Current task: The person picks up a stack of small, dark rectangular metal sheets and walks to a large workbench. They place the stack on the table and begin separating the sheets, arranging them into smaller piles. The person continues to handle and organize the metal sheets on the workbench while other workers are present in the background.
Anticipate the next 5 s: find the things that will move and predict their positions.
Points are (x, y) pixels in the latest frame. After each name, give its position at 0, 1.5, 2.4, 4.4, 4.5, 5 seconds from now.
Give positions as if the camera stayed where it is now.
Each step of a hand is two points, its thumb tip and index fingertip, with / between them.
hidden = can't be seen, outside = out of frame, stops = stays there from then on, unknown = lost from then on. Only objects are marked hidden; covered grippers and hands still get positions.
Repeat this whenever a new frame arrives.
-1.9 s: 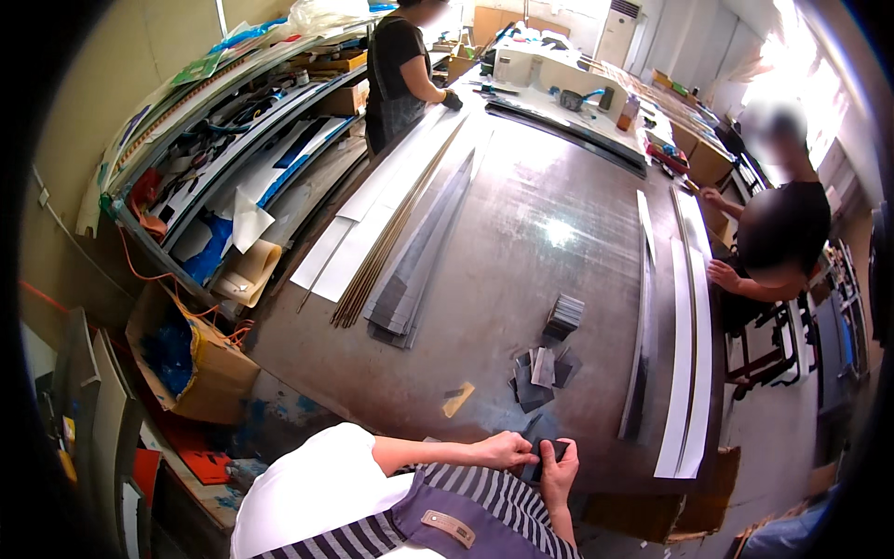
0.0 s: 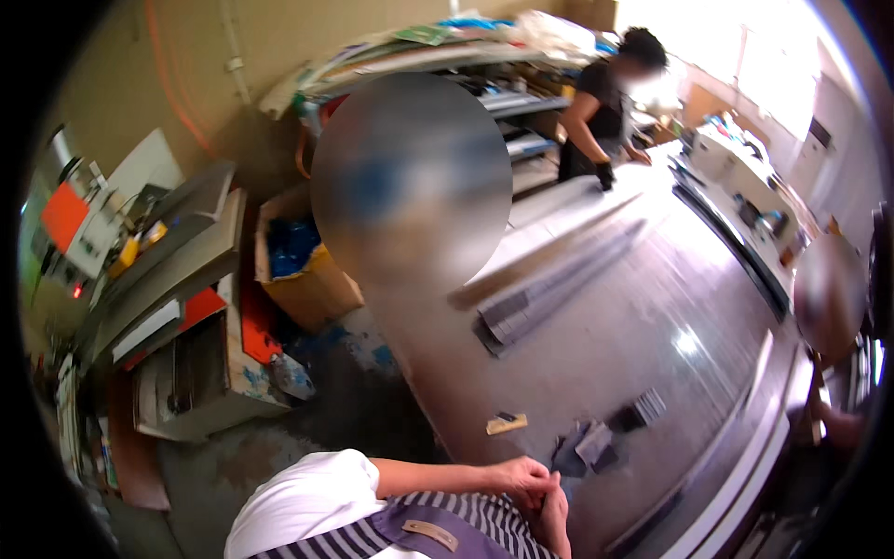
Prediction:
dark square sheet with white back: hidden (595, 475) (556, 502) (615, 462) stops
small gray rectangular sheet: hidden hidden hidden (579, 499) (567, 507) (572, 478)
left hand: (555, 484)/(549, 494) (549, 472)/(575, 458) (517, 495)/(550, 477) (576, 473)/(575, 468) (577, 485)/(572, 488) (557, 471)/(564, 456)
right hand: (560, 474)/(533, 483) (600, 465)/(610, 461) (550, 489)/(550, 488) (593, 480)/(578, 483) (582, 478)/(560, 488) (588, 468)/(582, 465)

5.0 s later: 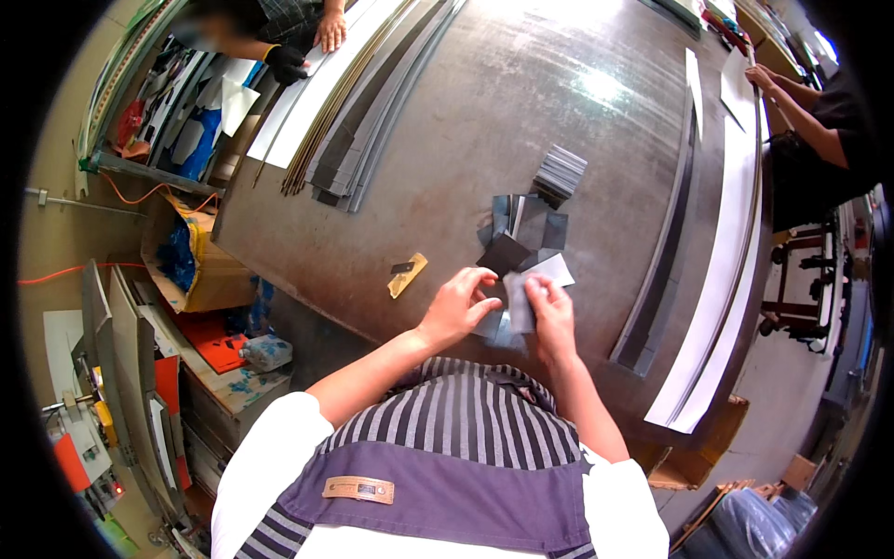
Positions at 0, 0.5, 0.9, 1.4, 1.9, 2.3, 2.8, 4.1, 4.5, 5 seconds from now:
dark square sheet with white back: (555, 270) (539, 279) (546, 251) (546, 251) (546, 251) (546, 251) (546, 251) (546, 251) (546, 251) hidden
small gray rectangular sheet: (520, 302) (529, 242) (529, 242) (529, 242) (529, 242) (529, 242) (529, 242) (529, 242) (529, 242) hidden
small dark rectangular sheet: hidden hidden (489, 309) (482, 317) (505, 338) (553, 315) (512, 325) (507, 269) stops
small dark rectangular sheet: hidden hidden hidden hidden hidden hidden hidden (517, 335) (532, 297) (543, 269)
left hand: (496, 302)/(494, 280) (478, 321)/(484, 290) (475, 322)/(484, 291) (477, 329)/(476, 298) (505, 329)/(507, 331) (502, 328)/(502, 308) (515, 327)/(509, 335) (513, 331)/(510, 326) (481, 310)/(484, 277) (471, 322)/(478, 297)
right hand: (532, 281)/(524, 278) (566, 289)/(558, 281) (577, 284)/(578, 274) (522, 303)/(527, 286) (506, 312)/(517, 310) (556, 301)/(564, 304) (522, 300)/(507, 333) (520, 305)/(498, 331) (549, 278)/(547, 270) (516, 324)/(520, 300)

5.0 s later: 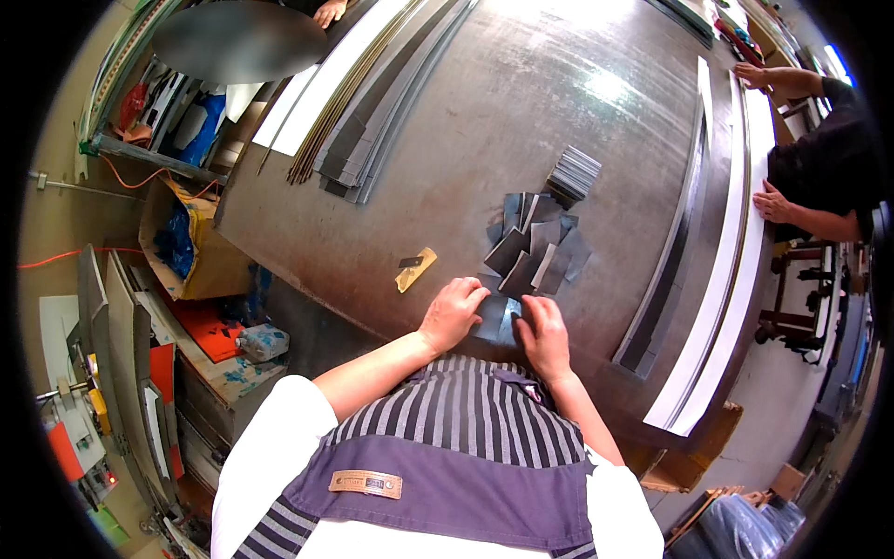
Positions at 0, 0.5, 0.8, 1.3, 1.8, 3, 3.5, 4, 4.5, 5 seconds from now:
small gray rectangular sheet: (490, 317) (494, 319) (515, 331) (531, 333) (520, 347) (538, 240) stops
small gray rectangular sheet: hidden hidden hidden hidden hidden (530, 341) (555, 252) (567, 248) stops
small dark rectangular sheet: hidden hidden hidden hidden hidden hidden hidden (483, 319) (498, 329) (554, 324)
left hand: (478, 318)/(485, 293) (487, 330)/(484, 305) (508, 342)/(495, 347) (515, 336)/(519, 323) (515, 324)/(513, 321) (518, 324)/(516, 318) (477, 311)/(484, 282) (474, 319)/(481, 299) (494, 338)/(493, 313) (509, 336)/(504, 313)
right hand: (522, 322)/(527, 299) (498, 321)/(501, 310) (513, 315)/(521, 313) (537, 302)/(531, 307) (534, 307)/(511, 331) (534, 300)/(515, 332) (571, 255)/(578, 240) (556, 311)/(571, 288) (494, 335)/(504, 320) (555, 311)/(564, 315)

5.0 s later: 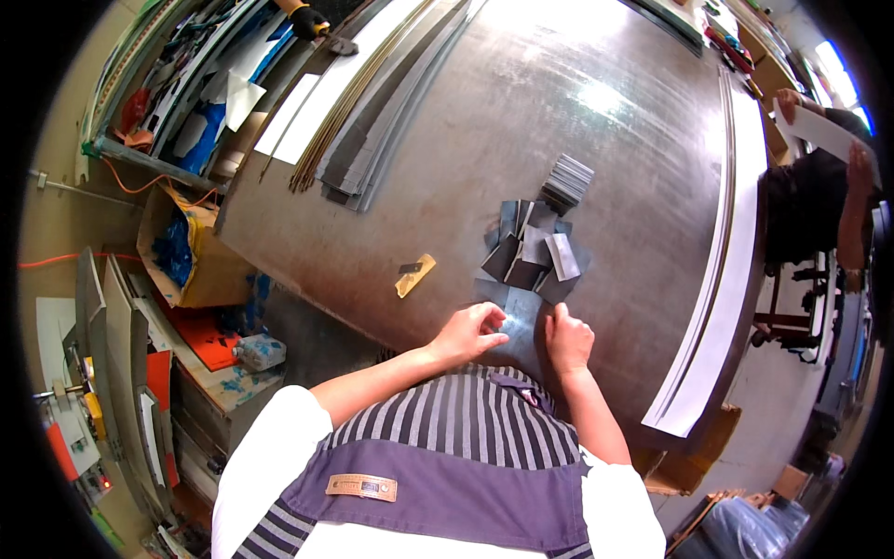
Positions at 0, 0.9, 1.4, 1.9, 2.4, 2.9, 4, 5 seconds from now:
small dark rectangular sheet: (550, 330) (541, 303) (555, 272) (554, 275) (554, 275) (554, 275) hidden hidden
small dark rectangular sheet: hidden hidden (482, 321) (488, 329) (533, 332) (528, 349) (552, 263) (552, 263)
left hand: (506, 341)/(501, 318) (496, 312)/(494, 285) (473, 326)/(474, 301) (478, 332)/(476, 311) (500, 334)/(494, 308) (525, 328)/(520, 331) (476, 318)/(476, 293) (469, 330)/(470, 307)
right hand: (551, 317)/(560, 320) (558, 279)/(553, 275) (554, 292)/(571, 270) (494, 338)/(506, 317) (543, 319)/(545, 323) (527, 307)/(506, 330) (518, 338)/(522, 328) (490, 343)/(500, 322)

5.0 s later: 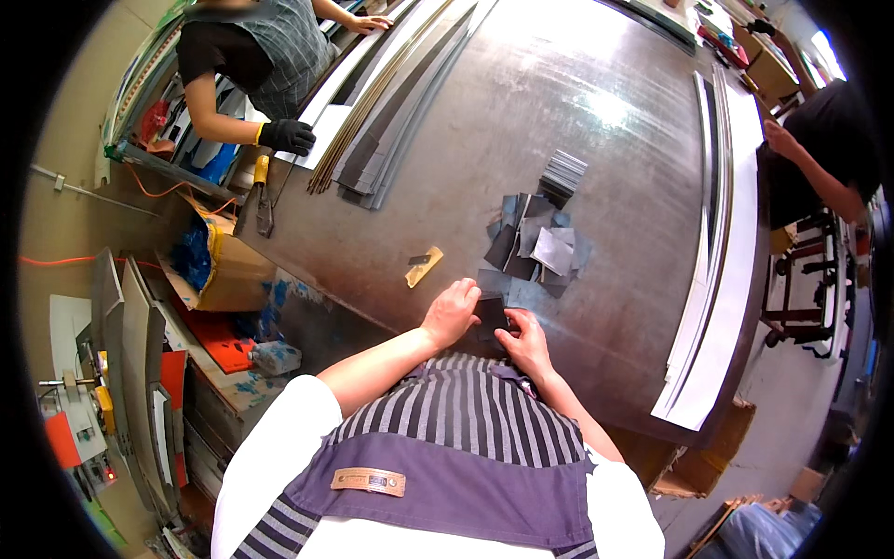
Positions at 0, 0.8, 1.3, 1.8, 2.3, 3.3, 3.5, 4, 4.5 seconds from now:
small dark rectangular sheet: (490, 316) (491, 333) (507, 353) (486, 350) (515, 338) (544, 241) stops
small gray rectangular sheet: hidden hidden hidden hidden hidden hidden (568, 346) (527, 347) (525, 328)
left hand: (476, 320)/(476, 296) (477, 337)/(470, 342) (480, 338)/(485, 324) (489, 348)/(482, 357) (518, 309)/(517, 304) (529, 253)/(528, 218) (517, 293)/(523, 277) (533, 330)/(530, 332) (530, 309)/(531, 307)
right hand: (497, 331)/(506, 312) (492, 317)/(498, 320) (530, 334)/(530, 337) (510, 333)/(482, 344) (541, 315)/(531, 328) (569, 346)/(577, 355) (568, 342)/(574, 352) (548, 319)/(522, 323) (550, 319)/(524, 321)

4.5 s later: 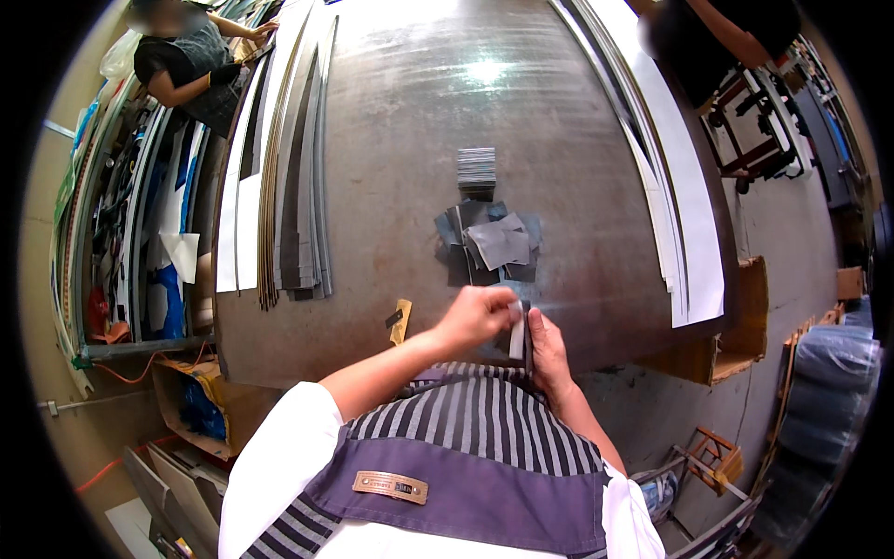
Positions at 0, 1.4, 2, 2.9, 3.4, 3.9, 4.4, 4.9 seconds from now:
small gray rectangular sheet: (518, 334) (482, 226) (482, 226) (482, 226) (482, 226) (482, 226) (482, 226) hidden
small dark rectangular sheet: hidden hidden (492, 327) (521, 342) (517, 344) (560, 322) (524, 339) (538, 330)
left hand: (513, 312)/(513, 308) (460, 264)/(461, 249) (475, 334)/(475, 314) (519, 345)/(496, 342) (519, 345)/(501, 352) (515, 344)/(513, 332) (524, 334)/(522, 341) (476, 260)/(475, 236)
right hand: (536, 309)/(515, 321) (528, 317)/(523, 314) (499, 342)/(503, 318) (519, 321)/(529, 324) (522, 327)/(533, 324) (557, 315)/(566, 315) (530, 314)/(507, 334) (535, 311)/(544, 307)

